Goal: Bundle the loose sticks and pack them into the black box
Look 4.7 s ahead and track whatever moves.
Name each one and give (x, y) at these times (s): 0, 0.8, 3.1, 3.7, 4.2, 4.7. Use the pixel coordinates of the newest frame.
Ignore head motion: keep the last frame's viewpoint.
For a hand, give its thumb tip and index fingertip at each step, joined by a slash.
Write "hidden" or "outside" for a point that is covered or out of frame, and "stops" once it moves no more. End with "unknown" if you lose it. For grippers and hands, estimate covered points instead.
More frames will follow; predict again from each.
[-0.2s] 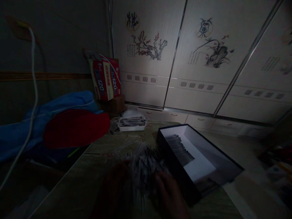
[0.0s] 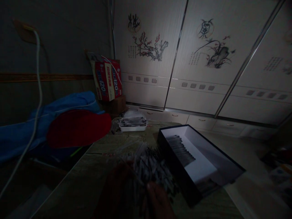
thin grey stick with black tip: hidden (143, 180) (143, 181) (145, 181) (145, 182) (167, 179)
left hand: (128, 167)/(132, 165) (134, 167)/(135, 173) (134, 167)/(135, 172) (127, 163)/(128, 171) (123, 162)/(124, 168) (120, 163)/(120, 168)
right hand: (148, 186)/(144, 193) (149, 189)/(145, 193) (149, 188)/(146, 189) (152, 187)/(149, 191) (150, 188)/(149, 194) (169, 176)/(167, 180)

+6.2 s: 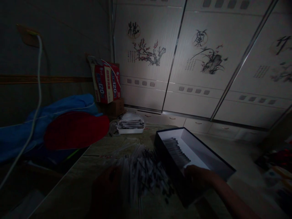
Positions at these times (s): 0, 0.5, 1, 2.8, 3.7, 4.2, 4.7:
right hand: (188, 183)/(190, 181) (187, 173)/(191, 173) unknown

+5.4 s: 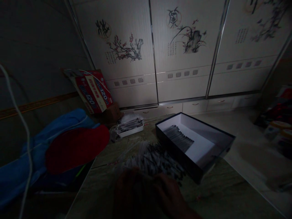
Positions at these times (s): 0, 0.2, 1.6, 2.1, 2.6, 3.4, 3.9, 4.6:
thin grey stick with black tip: (148, 177) (149, 178) (149, 176) (150, 177) (149, 175) (151, 177) (168, 166) (170, 159)
left hand: (135, 170)/(137, 174) (136, 170)/(137, 174) (136, 170)/(138, 172) (137, 169)/(139, 173) (136, 170)/(139, 171) (131, 168)/(136, 171) (121, 169)/(123, 171) (133, 170)/(133, 168)

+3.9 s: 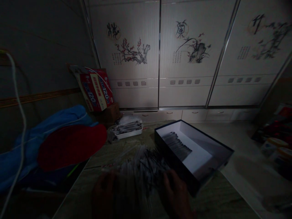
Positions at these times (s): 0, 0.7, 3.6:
thin grey stick with black tip: (164, 175) (167, 167) hidden
left hand: (116, 173)/(118, 175) (128, 175)/(128, 173) (129, 177)/(131, 176)
right hand: (164, 175)/(163, 181) (171, 170)/(171, 162) unknown

